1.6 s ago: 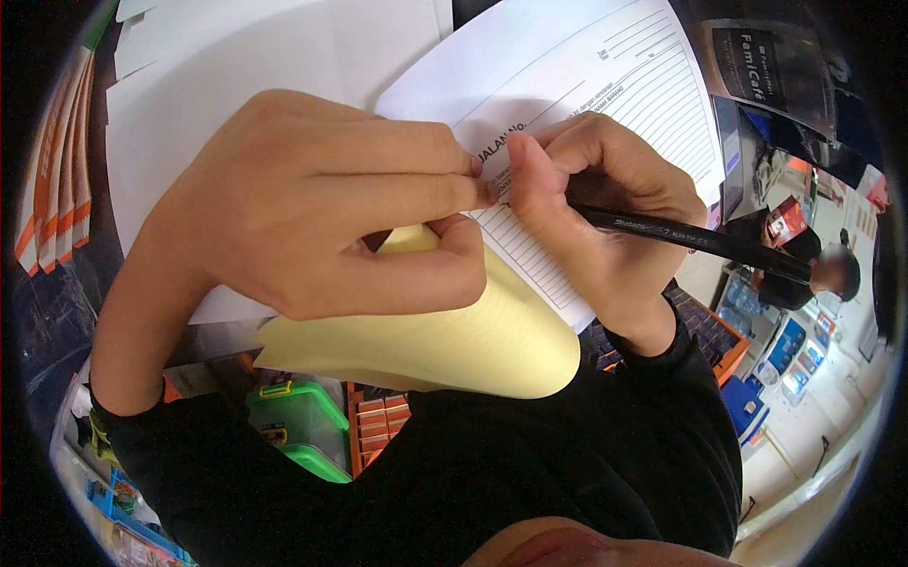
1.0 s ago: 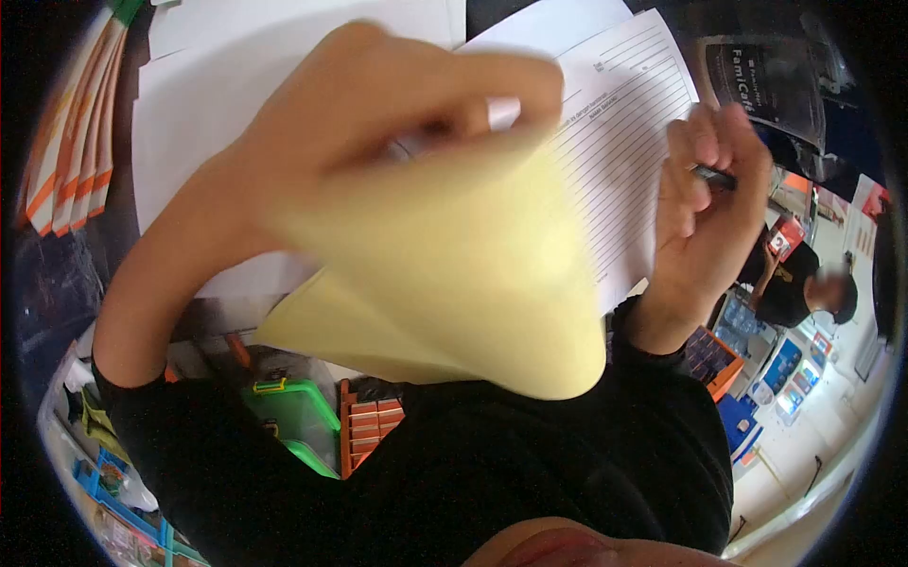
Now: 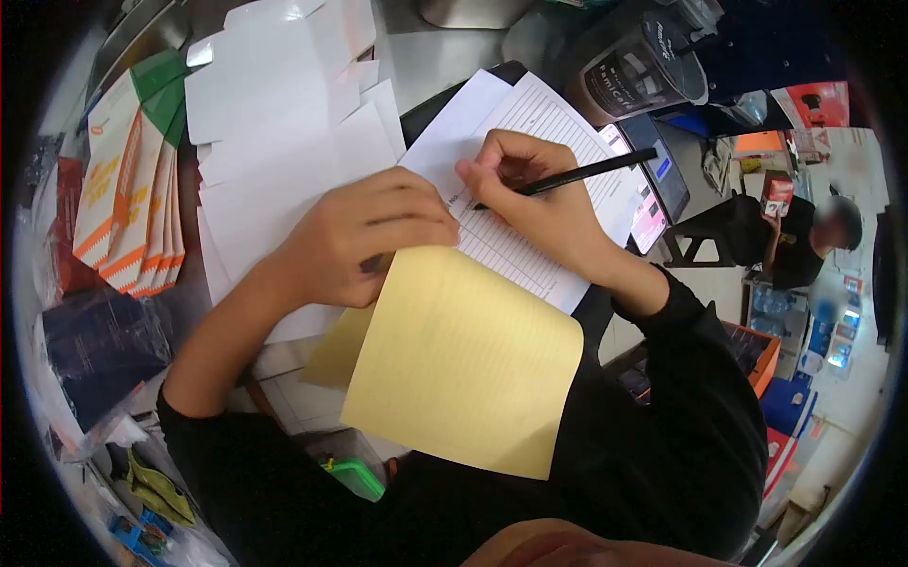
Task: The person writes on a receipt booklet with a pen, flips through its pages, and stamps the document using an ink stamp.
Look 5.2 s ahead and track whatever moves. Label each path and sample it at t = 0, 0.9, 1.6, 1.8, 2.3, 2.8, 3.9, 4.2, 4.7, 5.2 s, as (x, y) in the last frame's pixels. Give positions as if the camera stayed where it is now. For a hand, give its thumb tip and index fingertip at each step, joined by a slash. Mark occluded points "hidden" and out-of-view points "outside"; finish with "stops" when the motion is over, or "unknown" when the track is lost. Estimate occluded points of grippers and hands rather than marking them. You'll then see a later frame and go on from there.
black pen: (570, 177) (578, 193) (575, 196) (576, 196) (578, 202) (573, 185) (570, 190) (572, 190) (570, 173) (586, 168)
receipt booklet with white and yellow pages: (504, 276) (489, 271) (486, 277) (488, 277) (487, 279) (484, 279) (483, 283) (482, 283) (484, 285) (485, 278)
left hand: (430, 274)/(439, 244) (420, 268)/(411, 249) (413, 275)/(413, 248) (412, 276)/(412, 249) (417, 274)/(408, 254) stops
right hand: (462, 174)/(494, 196) (459, 193)/(494, 210) (456, 196)/(483, 210) (457, 195)/(481, 208) (459, 198)/(485, 208) (463, 187)/(487, 196) (478, 181)/(496, 196) (480, 181)/(498, 199) (481, 164)/(498, 187) (478, 165)/(498, 185)

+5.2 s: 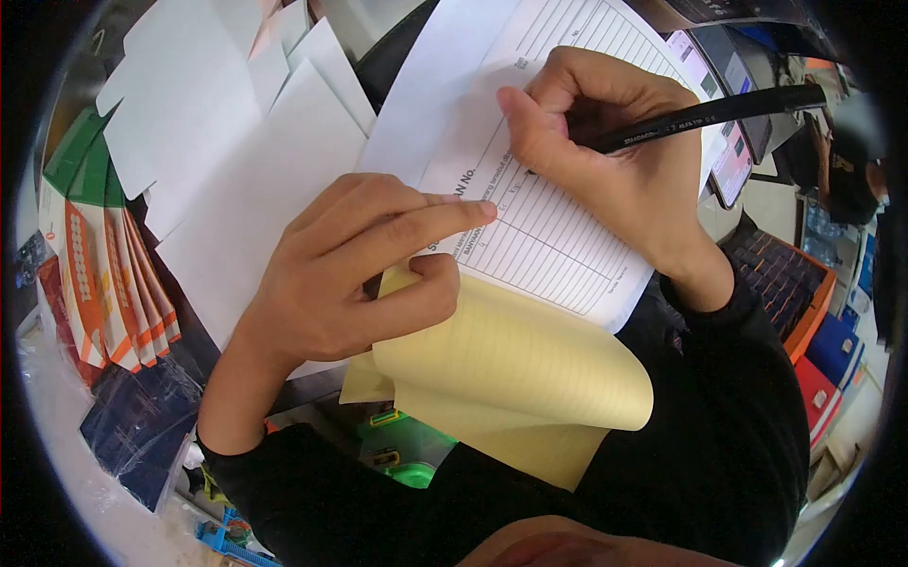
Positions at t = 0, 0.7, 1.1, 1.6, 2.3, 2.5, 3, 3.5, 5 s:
black pen: (688, 119) (831, 340) (805, 243) (796, 271) (850, 324) (862, 339) hidden (821, 463) (865, 294)
receipt booklet with white and yellow pages: (532, 269) (585, 251) (584, 242) (561, 235) (522, 275) (509, 289) (532, 183) stops
left hand: (437, 283)/(403, 283) (456, 294)/(430, 266) (446, 300)/(446, 254) (421, 267)/(415, 239) (379, 259)/(415, 236) (376, 265)/(407, 239) (358, 229)/(400, 168) (358, 212)/(415, 173) (844, 238)/(842, 239)
right hand: (497, 120)/(537, 147) (850, 283)/(782, 192) (817, 177)/(809, 181) (817, 224)/(816, 225) (827, 205)/(815, 197) (819, 183)/(810, 172) unknown

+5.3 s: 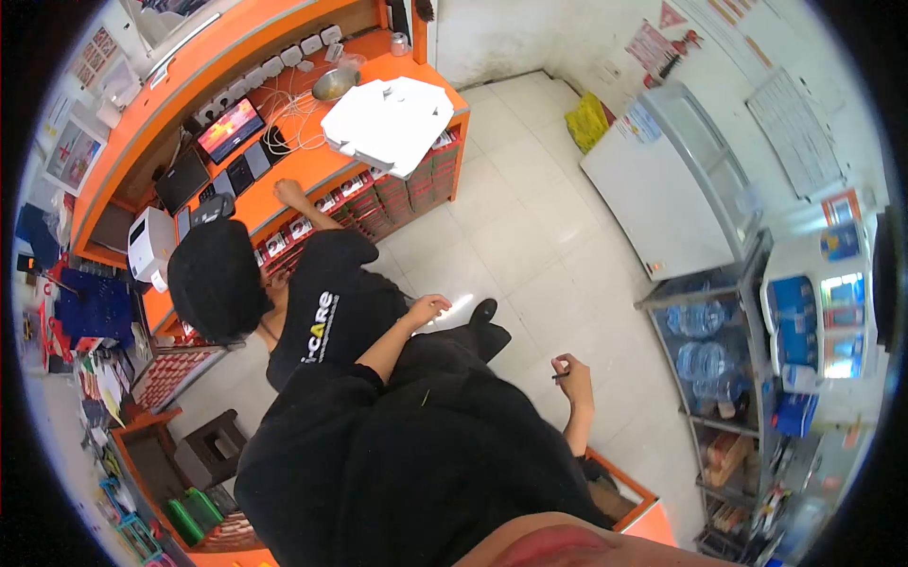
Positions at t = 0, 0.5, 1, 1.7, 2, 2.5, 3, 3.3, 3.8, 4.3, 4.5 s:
black pen: (562, 374) (579, 224) (569, 145) hidden hidden hidden (508, 115) (467, 217) (342, 335) (235, 449) (230, 423)
left hand: (441, 304)/(450, 306) (489, 259)/(490, 260) (552, 166)/(539, 160) (546, 135)/(538, 136) (547, 135)/(540, 137) (547, 129)/(545, 135) (529, 291)/(523, 290) (516, 358)/(517, 354) (410, 463)/(406, 457) (302, 497)/(308, 496) (258, 494)/(263, 492)
right hand: (554, 360)/(558, 361) (579, 216)/(577, 218) (567, 145)/(562, 141) (545, 126)/(541, 124) (544, 122)/(543, 121) (542, 108)/(543, 107) (511, 121)/(514, 120) (474, 221)/(473, 220) (390, 443)/(387, 439) (220, 452)/(232, 458) (227, 407)/(221, 422)

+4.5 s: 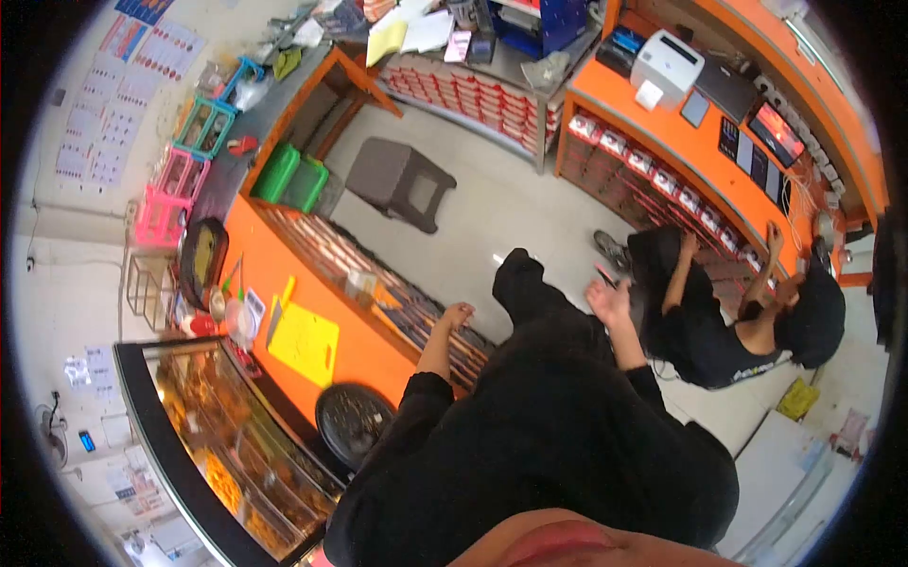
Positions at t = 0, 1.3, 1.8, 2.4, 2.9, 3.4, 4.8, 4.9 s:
black pen: (607, 279) hidden hidden (496, 61) (494, 59) (498, 61) (495, 61) (483, 50)
left hand: (469, 307)/(472, 309) (402, 107)/(404, 109) (426, 106)/(427, 106) (432, 116)/(434, 117) (407, 92)/(411, 97) (365, 33)/(375, 33) (394, 30)/(403, 26) (393, 30)/(401, 28)
right hand: (630, 274)/(598, 264) (490, 46)/(496, 45) (514, 63)/(520, 65) (503, 52)/(506, 52) (498, 52)/(502, 53) (502, 54)/(507, 55) (499, 53)/(504, 54) (508, 58)/(514, 59)

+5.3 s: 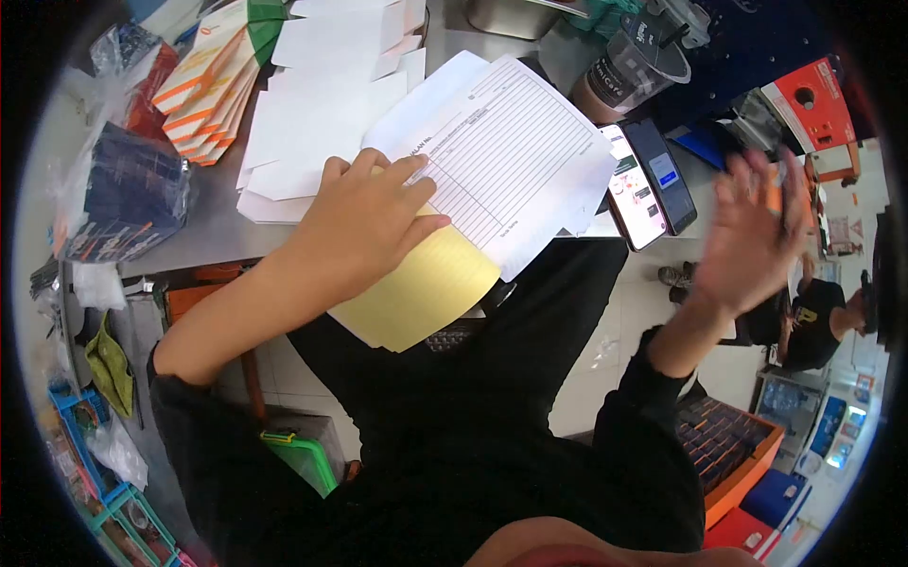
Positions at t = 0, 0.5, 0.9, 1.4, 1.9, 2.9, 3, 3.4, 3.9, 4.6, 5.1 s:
black pen: (782, 191) (512, 93) (521, 95) (511, 94) (511, 93) (484, 108) (500, 96) (509, 93) (506, 101) (501, 101) (493, 102)
receipt booklet with white and yellow pages: (468, 206) (461, 200) (455, 216) (449, 216) (445, 215) (446, 217) (444, 218) (441, 210) (436, 211) stops
left hand: (430, 227)/(417, 192) (493, 262)/(478, 176) (489, 268)/(475, 180) (496, 250)/(471, 187) (499, 245)/(471, 189) (492, 247)/(472, 189) (487, 248)/(475, 187) (493, 239)/(480, 184) (487, 240)/(482, 184) (488, 247)/(478, 185) (490, 247)/(479, 185)
right hand: (800, 215)/(776, 151) (428, 104)/(463, 129) (432, 113)/(462, 128) (436, 115)/(453, 130) (437, 112)/(453, 129) (447, 95)/(464, 117) (445, 96)/(464, 117) (447, 95)/(470, 117) (453, 104)/(477, 118) (458, 98)/(477, 116) (463, 95)/(483, 114)

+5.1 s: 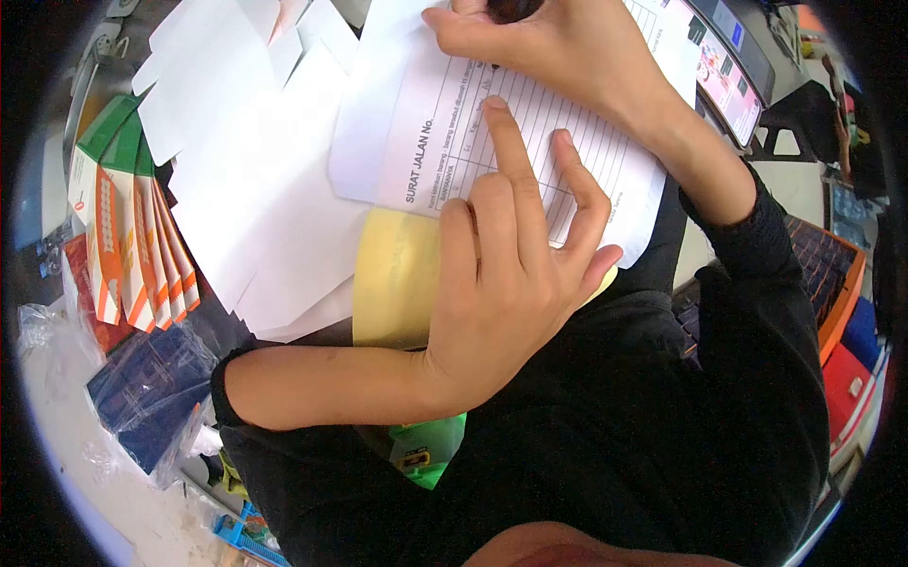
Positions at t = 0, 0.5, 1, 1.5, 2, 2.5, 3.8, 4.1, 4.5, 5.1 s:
black pen: (505, 14) (512, 9) hidden hidden hidden (536, 3) hidden hidden (661, 356) hidden
receipt booklet with white and yellow pages: (482, 196) (484, 194) (485, 196) (483, 195) (483, 196) (488, 197) (505, 217) (490, 246) (514, 282) (504, 271)
left hand: (595, 237)/(547, 159) (593, 234)/(553, 154) (591, 237)/(551, 159) (590, 240)/(547, 159) (588, 242)/(547, 162) (598, 282)/(591, 203) (361, 24)/(362, 12) (325, 323)/(302, 290) (316, 373)/(309, 326) (266, 378)/(262, 291)
right hand: (442, 27)/(498, 42) (447, 22)/(499, 38) (451, 25)/(505, 39) (448, 15)/(504, 34) (456, 15)/(508, 34) outside unknown

